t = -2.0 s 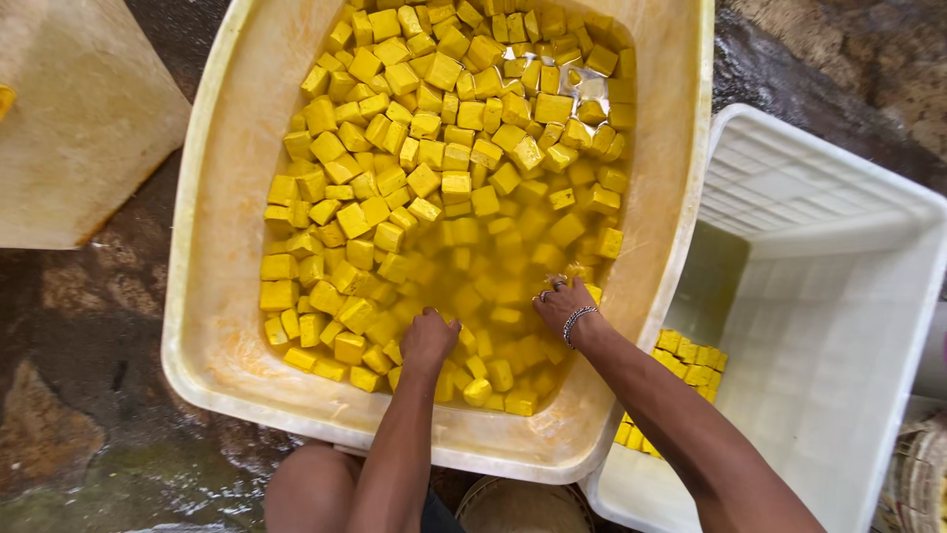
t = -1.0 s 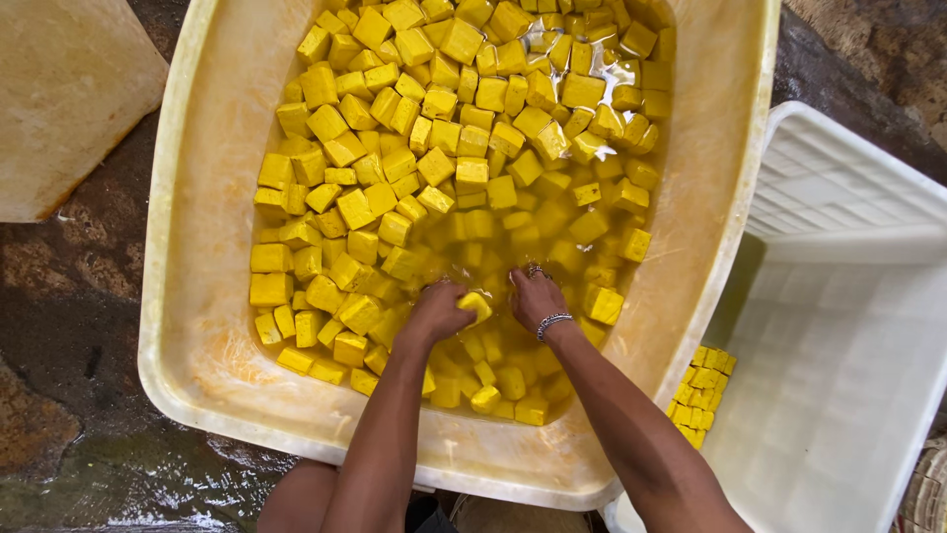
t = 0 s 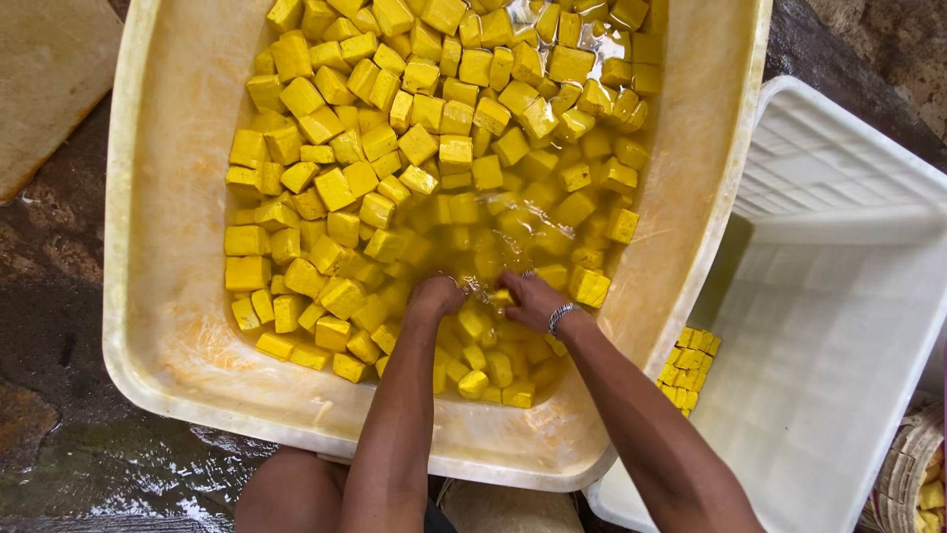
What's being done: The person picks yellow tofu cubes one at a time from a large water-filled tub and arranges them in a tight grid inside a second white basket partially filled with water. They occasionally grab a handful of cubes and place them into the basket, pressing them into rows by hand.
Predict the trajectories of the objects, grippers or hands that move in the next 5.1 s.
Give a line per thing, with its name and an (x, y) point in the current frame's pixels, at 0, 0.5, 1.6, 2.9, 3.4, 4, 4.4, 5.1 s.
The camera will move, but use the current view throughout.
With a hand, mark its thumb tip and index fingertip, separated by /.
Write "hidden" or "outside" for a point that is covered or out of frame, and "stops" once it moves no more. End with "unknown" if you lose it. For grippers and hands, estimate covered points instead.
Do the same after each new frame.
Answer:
handful of yellow tofu cubes: (505, 298) hidden (467, 251) (735, 315) (685, 331) (685, 328) (688, 336) (695, 340)
handful of yellow tofu cubes: hidden hidden (459, 336) (714, 316) (696, 297) (685, 319) stops
left hand: (481, 281)/(462, 280) (466, 292)/(456, 277) (454, 351)/(443, 320) (622, 299)/(608, 242) (666, 303)/(651, 284) (653, 334)/(644, 311) (644, 342)/(637, 318) (635, 322)/(633, 308)
right hand: (507, 313)/(499, 288) (503, 342)/(493, 301) (463, 281)/(451, 231) (694, 329)/(704, 288) (652, 353)/(637, 333) (655, 339)/(651, 319) (654, 346)/(640, 325) (666, 339)/(660, 329)

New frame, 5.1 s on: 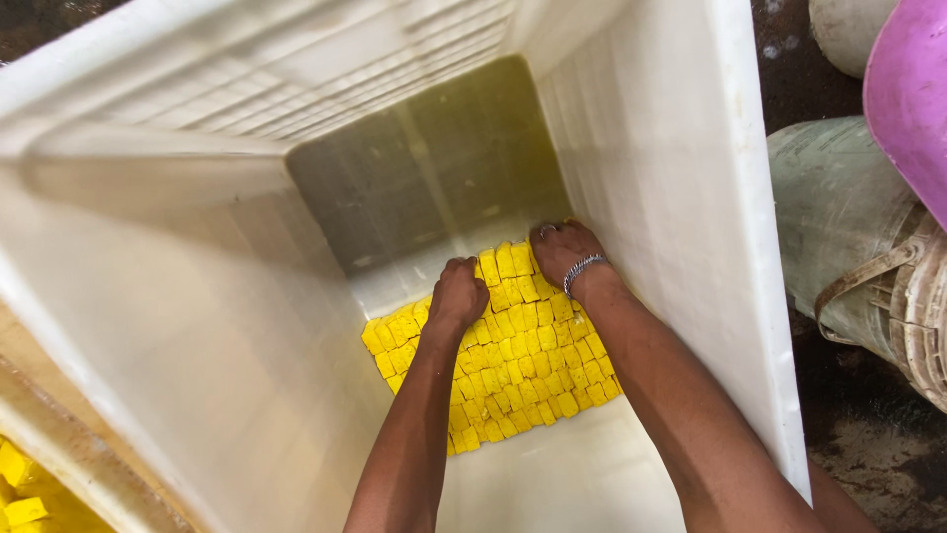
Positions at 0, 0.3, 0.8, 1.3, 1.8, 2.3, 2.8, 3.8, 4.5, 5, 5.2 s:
handful of yellow tofu cubes: (545, 252) (522, 248) (522, 248) (522, 248) hidden hidden hidden hidden hidden hidden hidden
handful of yellow tofu cubes: hidden hidden hidden hidden (203, 335) (168, 331) (127, 350) (194, 371) (89, 364) (121, 376) (111, 374)
handful of yellow tofu cubes: hidden hidden hidden hidden hidden (141, 456) (184, 428) (227, 434) (87, 504) (224, 430) (236, 426)
left hand: (478, 274)/(476, 248) (476, 282)/(452, 239) outside (155, 504)/(152, 483) (167, 464)/(145, 453) (156, 466)/(144, 452) (195, 440)/(176, 421) (237, 448)/(218, 415) (92, 520)/(79, 473) (237, 453)/(218, 413) (249, 451)/(232, 410)
right hand: (543, 246)/(535, 233) (537, 243)/(519, 212) (174, 441)/(126, 442) (288, 320)/(281, 300) (206, 350)/(214, 308) (205, 342)/(167, 334) (142, 365)/(118, 329) (217, 391)/(188, 350) (141, 384)/(57, 360) (173, 387)/(85, 376) (161, 385)/(71, 363)

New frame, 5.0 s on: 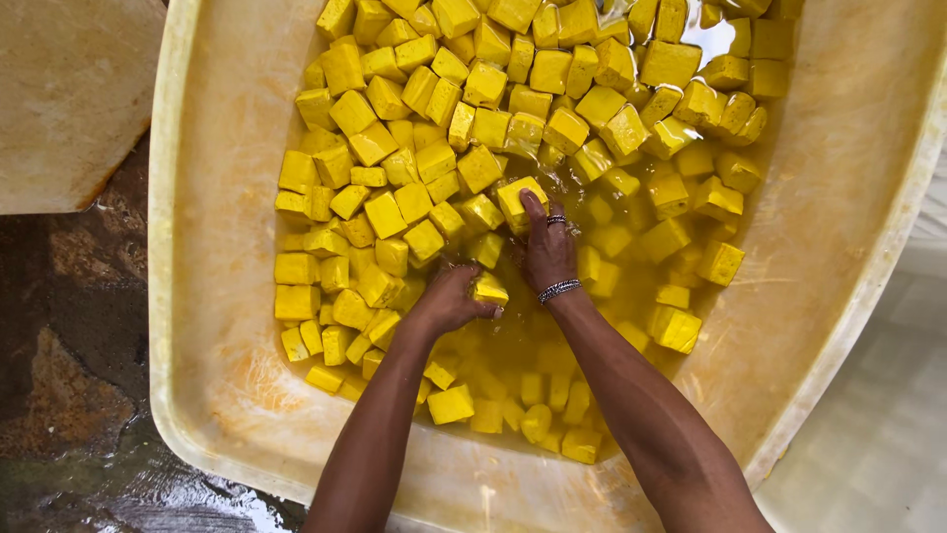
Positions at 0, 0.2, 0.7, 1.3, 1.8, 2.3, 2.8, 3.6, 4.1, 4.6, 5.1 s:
handful of yellow tofu cubes: (521, 204) (521, 198) (735, 230) (724, 295) (733, 312) (743, 331) stops
handful of yellow tofu cubes: (488, 292) (507, 300) (602, 375) hidden outside outside outside outside outside outside hidden
yellow tofu cube: hidden hidden hidden hidden hidden hidden (703, 354) (703, 354) (663, 324) (617, 336) outside
left hand: (498, 317)/(481, 275) (513, 325)/(498, 283) (518, 337)/(509, 304) (898, 346)/(860, 302) (848, 277)/(823, 269) (833, 276)/(807, 268) (784, 393)/(795, 383) (807, 474)/(794, 424) (639, 288)/(629, 280) (619, 332)/(594, 316) (806, 465)/(811, 454)
right hand: (510, 237)/(522, 187) (511, 229)/(525, 171) (713, 266)/(774, 171) (717, 317)/(736, 276) (660, 332)/(650, 308) (843, 331)/(848, 283) (837, 449)/(893, 410) (855, 495)/(925, 496) (844, 485)/(871, 461) (863, 517)/(878, 481) outside

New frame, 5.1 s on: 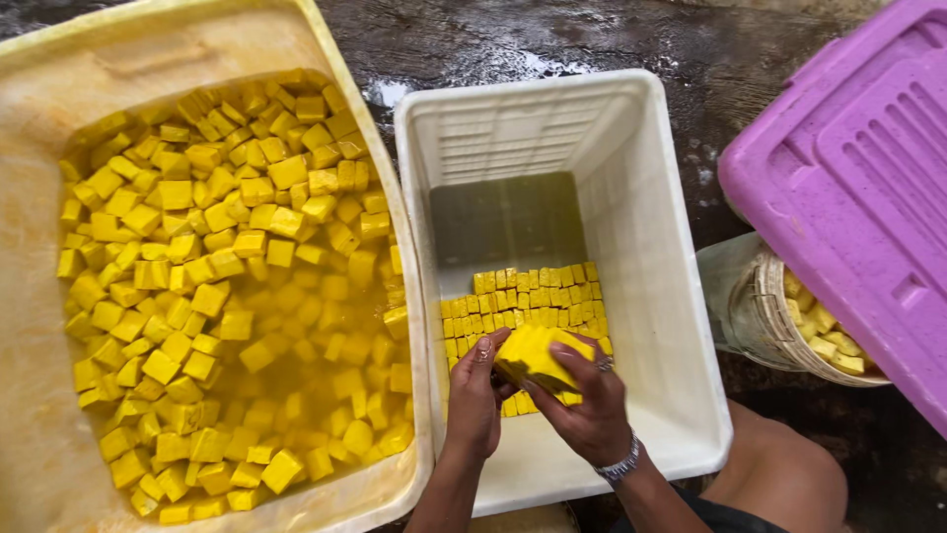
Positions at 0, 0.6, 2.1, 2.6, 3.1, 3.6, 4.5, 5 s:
handful of yellow tofu cubes: (545, 358) (485, 238) (450, 250) (452, 248) hidden hidden hidden hidden
left hand: (488, 342)/(511, 333) (447, 232)/(420, 199) (450, 258)/(430, 234) (452, 251)/(431, 228) (450, 238)/(410, 201) (303, 370)/(288, 356) (262, 354)/(266, 345) (237, 354)/(246, 346)
right hand: (531, 390)/(558, 353) (486, 294)/(493, 255) (437, 318)/(438, 304) (481, 300)/(493, 287) (456, 202)/(449, 191) (390, 241)/(387, 231) (378, 279)/(366, 261) (366, 271)/(358, 245)

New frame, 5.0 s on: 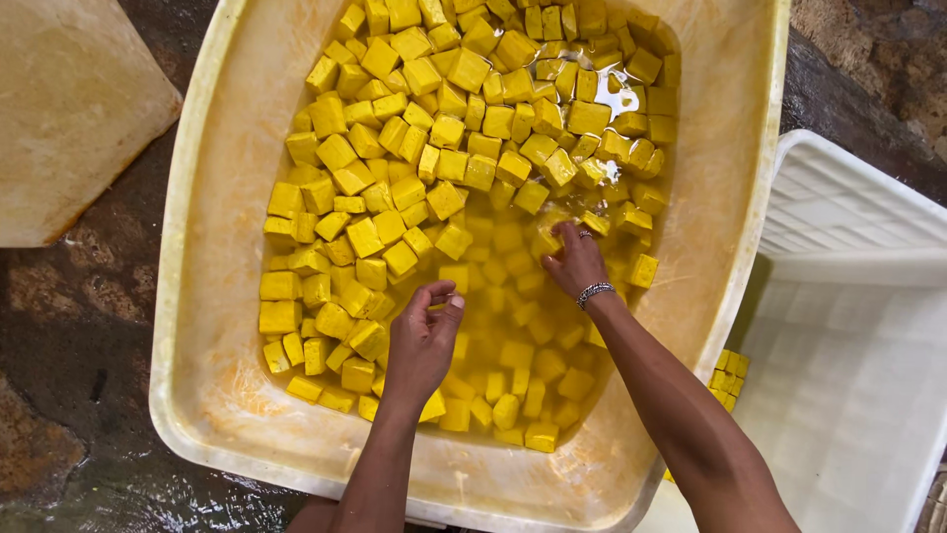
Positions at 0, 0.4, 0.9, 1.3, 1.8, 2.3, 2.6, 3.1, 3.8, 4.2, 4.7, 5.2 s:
handful of yellow tofu cubes: (550, 232) (522, 237) (539, 227) (537, 258) (558, 254) (622, 256) (799, 333) (830, 392) (687, 347) (674, 355) (693, 357) (681, 351)
handful of yellow tofu cubes: hidden hidden hidden hidden hidden (535, 316) (522, 323) (527, 321) (426, 362) (632, 343) (671, 322) (648, 339)
left hand: (458, 301)/(452, 289) (443, 293)/(440, 285) (450, 290)/(447, 282) (442, 292)/(439, 283) (463, 302)/(451, 271) (546, 317)/(529, 306) (539, 334)/(519, 317) (550, 331)/(538, 319) (454, 372)/(449, 356) (681, 318)/(662, 283) (705, 330)/(685, 312) (670, 351)/(666, 335)
right hand: (546, 258)/(555, 229) (519, 268)/(510, 234) (533, 255)/(544, 221) (537, 298)/(533, 253) (547, 266)/(578, 233) (603, 272)/(648, 233) (779, 354)/(845, 320) (810, 399)/(858, 393) (692, 357)/(677, 344) (679, 377)/(667, 348) (706, 337)/(706, 311) (670, 353)/(668, 331)

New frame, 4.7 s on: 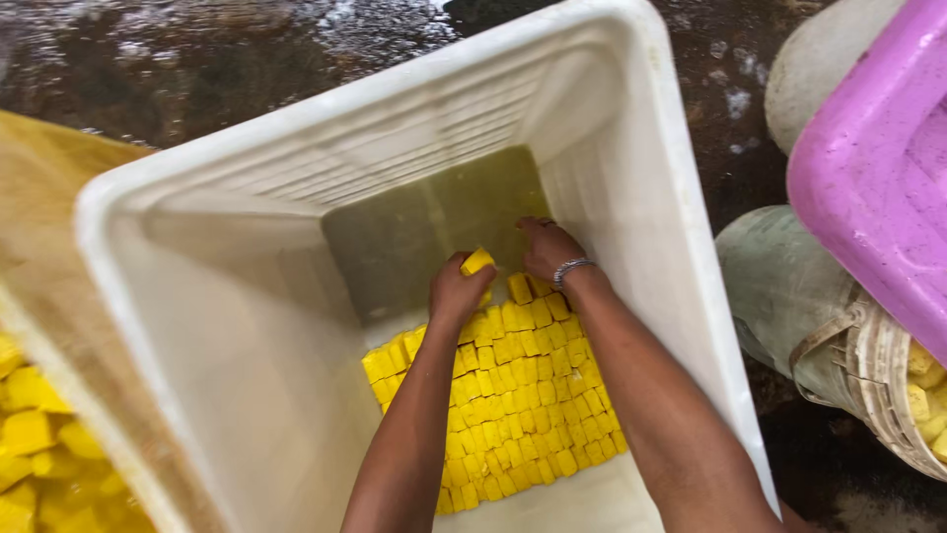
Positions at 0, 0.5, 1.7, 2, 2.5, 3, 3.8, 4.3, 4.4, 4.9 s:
handful of yellow tofu cubes: (530, 283) (515, 285) (530, 288) (531, 286) (510, 301) (471, 328) hidden hidden hidden hidden
handful of yellow tofu cubes: (478, 266) (482, 293) (485, 299) (490, 296) (464, 311) (420, 336) hidden hidden hidden hidden
handful of yellow tofu cubes: hidden hidden hidden hidden hidden hidden (243, 247) (236, 260) (258, 281) (126, 292)
handful of yellow tofu cubes: hidden hidden hidden hidden hidden hidden hidden (167, 421) (124, 429) (117, 423)
left hand: (499, 260)/(480, 246) (495, 303)/(495, 275) (504, 303)/(490, 273) (504, 297)/(490, 271) (496, 289)/(461, 246) outside (169, 440)/(132, 416) (183, 427)/(150, 419) (140, 434)/(107, 423) (143, 440)/(99, 404)
right hand: (529, 248)/(515, 214) (500, 302)/(490, 272) (512, 297)/(504, 275) (535, 284)/(533, 277) (472, 240)/(446, 208) (208, 356)/(189, 343) (252, 266)/(247, 229) (279, 297)/(250, 265) (277, 293)/(249, 268) (145, 310)/(105, 281)

